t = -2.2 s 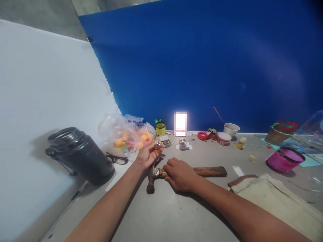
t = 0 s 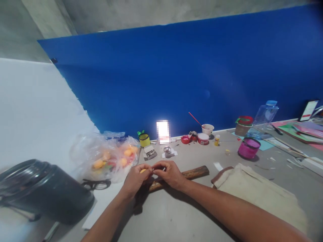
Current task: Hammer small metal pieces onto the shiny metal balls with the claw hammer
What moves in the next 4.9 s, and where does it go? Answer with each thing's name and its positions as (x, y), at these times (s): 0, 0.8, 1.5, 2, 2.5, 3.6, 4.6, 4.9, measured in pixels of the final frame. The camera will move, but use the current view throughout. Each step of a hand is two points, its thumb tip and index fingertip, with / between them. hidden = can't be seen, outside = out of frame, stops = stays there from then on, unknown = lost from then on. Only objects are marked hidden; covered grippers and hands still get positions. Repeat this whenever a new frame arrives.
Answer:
claw hammer with wooden handle: (174, 179) (174, 179) (174, 179) (174, 179) (174, 179) (174, 179) (174, 183) (174, 163)
yellow ball with shiny metal studs: (144, 171) (148, 169) (151, 169) (151, 170) (151, 171) (151, 171) (138, 163) (137, 163)
left hand: (155, 170)/(151, 174) (153, 172)/(151, 162) (156, 174)/(154, 162) (157, 175)/(155, 164) (157, 175)/(155, 164) (158, 175)/(157, 165) (144, 167)/(142, 158) (142, 165)/(141, 159)
right hand: (152, 172)/(150, 171) (156, 166)/(158, 167) (156, 170)/(158, 169) (155, 171)/(158, 170) (154, 172)/(158, 171) (153, 172)/(157, 171) (158, 195)/(158, 186) (158, 168)/(159, 166)

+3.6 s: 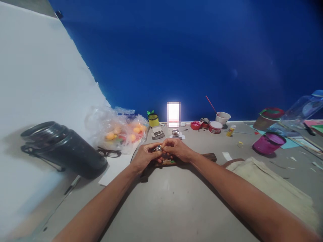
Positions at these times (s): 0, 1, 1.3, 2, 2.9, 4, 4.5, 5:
claw hammer with wooden handle: (175, 162) (178, 163) (182, 145) (185, 138) (183, 160) (183, 161) (181, 163) (181, 163)
yellow ball with shiny metal studs: (158, 149) (146, 139) (145, 139) (152, 143) (143, 141) hidden (153, 144) (152, 147)
left hand: (165, 153)/(165, 144) (152, 144)/(150, 136) (150, 142)/(149, 136) (156, 146)/(156, 142) (149, 142)/(148, 142) (160, 130)/(161, 132) (163, 144)/(162, 144) (162, 146)/(160, 146)
right hand: (161, 150)/(164, 149) (162, 170)/(163, 162) (165, 146)/(166, 145) (170, 138)/(170, 136) (164, 166)/(164, 160) (165, 166)/(165, 161) (162, 144)/(164, 144) (162, 146)/(165, 147)

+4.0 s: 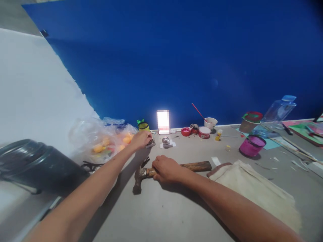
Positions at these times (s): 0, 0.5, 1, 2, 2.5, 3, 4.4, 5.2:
yellow ball with shiny metal studs: hidden (141, 155) (140, 159) (147, 155) (150, 153) (146, 160) (143, 160) (146, 161)
small metal tack: hidden (153, 154) (152, 156) (165, 163) (160, 161) (155, 158) (151, 159) (149, 160)
left hand: (150, 140)/(151, 141) (152, 155)/(151, 154) (151, 157)/(149, 157) (157, 167)/(158, 170) (159, 154)/(159, 157) (154, 160)/(154, 162) (146, 163)/(148, 155) (148, 164)/(150, 156)
right hand: (155, 177)/(155, 172) (150, 154)/(153, 154) (150, 157)/(154, 157) (168, 167)/(171, 169) (159, 156)/(162, 156) (153, 160)/(155, 159) (151, 160)/(154, 161) (149, 161)/(152, 162)

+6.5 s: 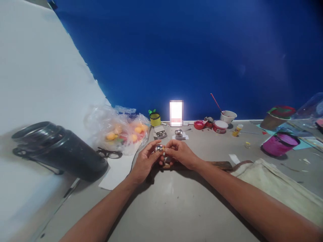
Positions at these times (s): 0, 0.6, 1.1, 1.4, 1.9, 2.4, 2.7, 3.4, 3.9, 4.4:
claw hammer with wooden handle: (186, 166) (189, 144) (190, 146) (197, 157) (188, 164) (188, 162) (189, 161) (189, 162) (188, 162) (186, 164)
yellow ball with shiny metal studs: hidden (147, 143) (152, 149) (146, 146) (144, 145) hidden hidden hidden hidden hidden
small metal tack: hidden hidden hidden hidden hidden hidden hidden hidden (161, 128) (163, 150)
right hand: (162, 152)/(167, 152) (172, 145)/(172, 144) (171, 144)/(172, 143) (172, 153)/(172, 149) (164, 167)/(167, 164) (161, 163)/(166, 162) (161, 163)/(166, 161) (161, 162)/(166, 161) (163, 157)/(166, 156) (164, 148)/(164, 152)

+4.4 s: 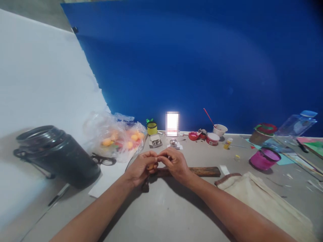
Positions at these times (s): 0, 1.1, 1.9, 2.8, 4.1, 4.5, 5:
claw hammer with wooden handle: (179, 172) (179, 172) (179, 172) (180, 173) (182, 157) (191, 170) (181, 174)
yellow ball with shiny metal studs: hidden (153, 157) (155, 160) (149, 155) (146, 157) (141, 153) (141, 158)
left hand: (161, 160)/(157, 158) (156, 160)/(158, 154) (157, 164)/(160, 156) (152, 159)/(154, 149) (150, 163)/(153, 153) (148, 158)/(145, 149) (147, 154)/(144, 155)
right hand: (158, 156)/(158, 160) (158, 156)/(163, 161) (157, 160)/(163, 165) (157, 171)/(164, 168) (165, 153)/(167, 153) (165, 170)/(165, 167) (156, 180)/(159, 174)

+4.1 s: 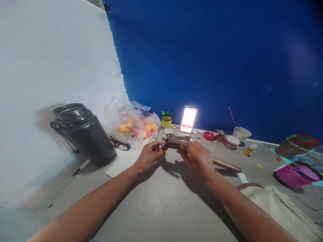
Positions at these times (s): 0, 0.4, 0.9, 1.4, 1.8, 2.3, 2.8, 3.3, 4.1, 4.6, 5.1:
claw hammer with wooden handle: (199, 154) (206, 169) (194, 171) (193, 169) stops
yellow ball with shiny metal studs: (161, 148) (157, 143) (156, 148) hidden hidden hidden hidden (169, 153) (163, 145) (165, 145) (167, 146)
small metal tack: hidden hidden hidden hidden hidden (171, 129) (173, 149) (177, 148) stops
left hand: (165, 154)/(168, 146) (163, 149)/(160, 140) (163, 145)/(159, 146) (170, 134)/(171, 137) (169, 135)/(170, 137) (170, 130)/(170, 131) (177, 151)/(174, 153) (170, 155)/(174, 149) (172, 145)/(172, 147) (178, 148)/(178, 149) (179, 146)/(175, 149)
right hand: (182, 147)/(183, 148) (178, 164)/(179, 161) (168, 172)/(171, 167) (164, 172)/(170, 165) (164, 172)/(169, 164) (165, 170)/(170, 164) (175, 150)/(173, 149) (177, 145)/(178, 149) (180, 159)/(179, 160) (180, 156)/(179, 157) (177, 148)/(174, 147)

